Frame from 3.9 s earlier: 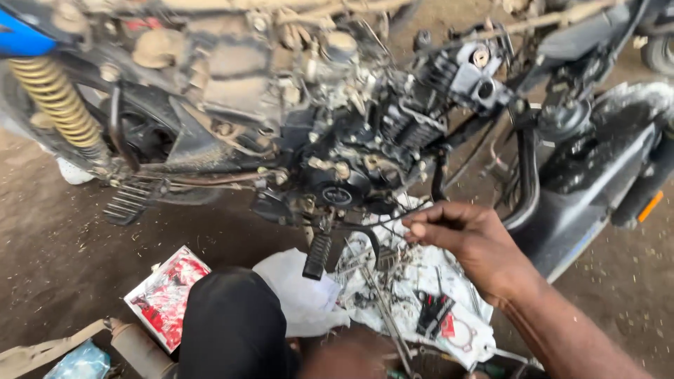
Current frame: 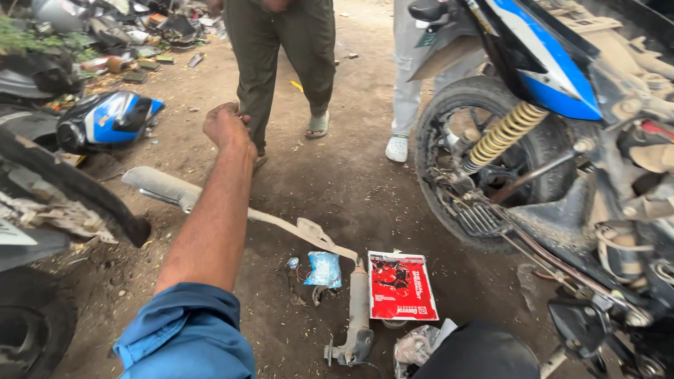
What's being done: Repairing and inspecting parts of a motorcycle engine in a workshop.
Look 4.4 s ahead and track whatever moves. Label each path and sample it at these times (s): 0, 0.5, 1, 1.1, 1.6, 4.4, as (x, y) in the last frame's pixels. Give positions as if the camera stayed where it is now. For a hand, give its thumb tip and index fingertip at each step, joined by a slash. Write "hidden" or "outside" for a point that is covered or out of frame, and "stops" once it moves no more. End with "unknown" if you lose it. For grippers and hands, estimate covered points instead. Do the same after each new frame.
small white sealant tube with yellow end: hidden (193, 23) (411, 150) (521, 234) outside hidden
left hand: (235, 108)/(233, 105) (218, 102)/(152, 49) (416, 167)/(416, 130) (536, 259)/(521, 225) outside (552, 376)/(550, 366)

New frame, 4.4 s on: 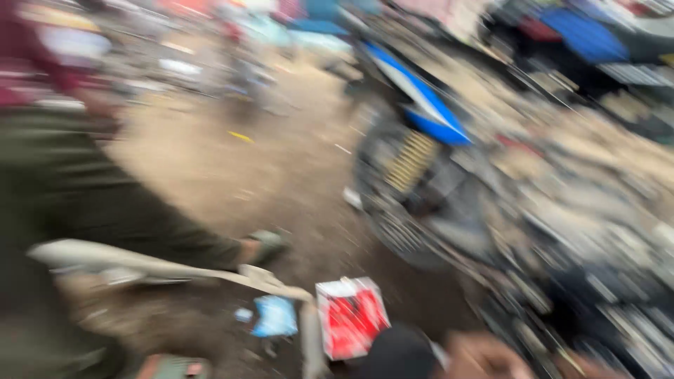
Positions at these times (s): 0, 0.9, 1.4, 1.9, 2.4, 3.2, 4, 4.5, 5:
thin black rubber O-ring: hidden hidden hidden hidden hidden (529, 368) (545, 374) (526, 360) (604, 355)
left hand: (469, 367)/(466, 358) outside outside/(513, 378) outside outside (519, 363)/(516, 364) outside (516, 355)/(513, 360) (505, 347)/(513, 355)
right hand: (554, 351)/(560, 341) outside (595, 378)/(599, 375) outside outside (538, 377)/outside (558, 376)/outside (546, 376)/(541, 376) (592, 366)/(599, 359)

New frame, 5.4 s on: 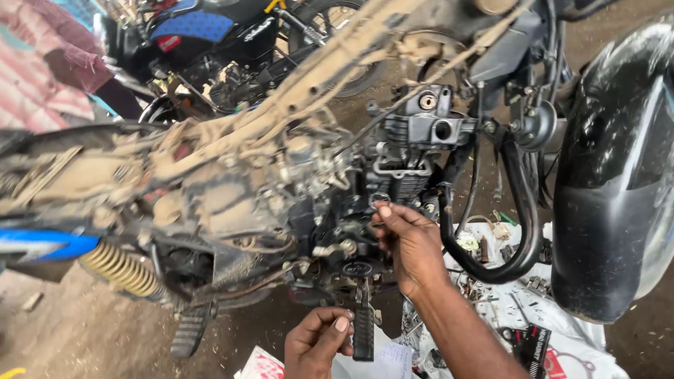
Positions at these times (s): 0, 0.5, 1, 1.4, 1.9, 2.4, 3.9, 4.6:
thin black rubber O-ring: (379, 201) (369, 179) hidden hidden hidden hidden hidden hidden
left hand: (341, 318)/(348, 316) (373, 217)/(370, 198) (401, 161)/(427, 128) (361, 172)/(377, 140) (381, 170)/(384, 149) (365, 176)/(366, 150) (384, 191)/(382, 185) (500, 307)/(501, 307)
right hand: (384, 209)/(378, 206) (374, 192)/(370, 182) (388, 168)/(394, 159) (384, 157)/(384, 152) (390, 177)/(384, 179) (384, 184)/(381, 186) (477, 217)/(476, 223) (651, 293)/(644, 285)

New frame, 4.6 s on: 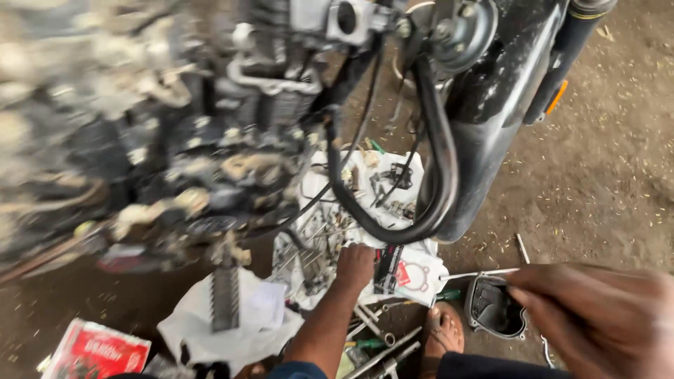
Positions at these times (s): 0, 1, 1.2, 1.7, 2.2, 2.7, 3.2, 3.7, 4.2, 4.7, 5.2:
thin black rubber O-ring: hidden (393, 341) (351, 374) outside (335, 376) (339, 377) (345, 368) (344, 371) (347, 361) (349, 373) outside
small dark oval flange plate: hidden (374, 339) (349, 366) (339, 378) (334, 373) (339, 376) (348, 378) (345, 375) (345, 373) outside outside
left hand: (366, 261)/(367, 261) (371, 338)/(374, 311) (330, 364)/(346, 338) (321, 378)/(338, 353) outside/(337, 353) outside/(326, 352) outside/(338, 368) (325, 376)/(338, 362) outside/(339, 366) outside/(342, 374) outside
right hand: (520, 297)/(513, 285) (428, 363)/(407, 337) outside/(355, 377) outside outside (363, 366)/(360, 331) (358, 363)/(368, 361) (357, 360)/(349, 336) (367, 362)/(351, 339) (362, 375)/(353, 350) outside/(337, 367)

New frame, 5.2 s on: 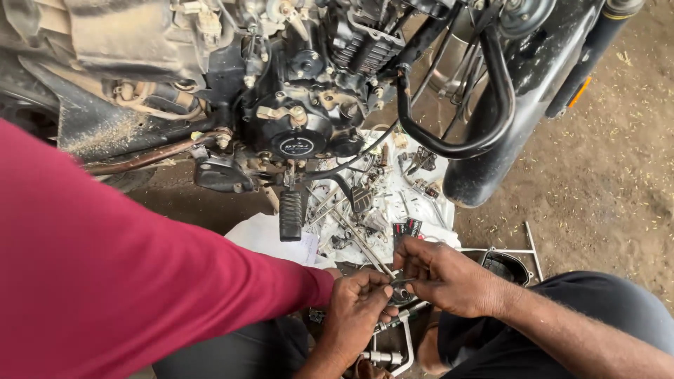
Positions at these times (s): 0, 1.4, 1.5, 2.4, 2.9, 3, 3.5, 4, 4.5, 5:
small dark oval flange plate: (399, 294) (390, 272) (390, 272) (385, 277) (379, 272) (380, 269) (390, 267) stops
left hand: (390, 288)/(394, 290) (382, 275)/(382, 267) (383, 277)/(385, 268) (376, 282)/(374, 284) (379, 285)/(375, 258) (380, 284)/(378, 254) (395, 282)/(386, 256) (387, 276)/(377, 269) (389, 275)/(382, 272) (389, 278)/(382, 272)
right hand: (405, 288)/(398, 268) (404, 273)/(394, 256) (405, 269)/(392, 257) (397, 280)/(389, 274) (473, 220)/(470, 186) (464, 227)/(460, 197) (410, 269)/(407, 253) (393, 263)/(386, 261) (394, 269)/(386, 268) (396, 265)/(387, 241)

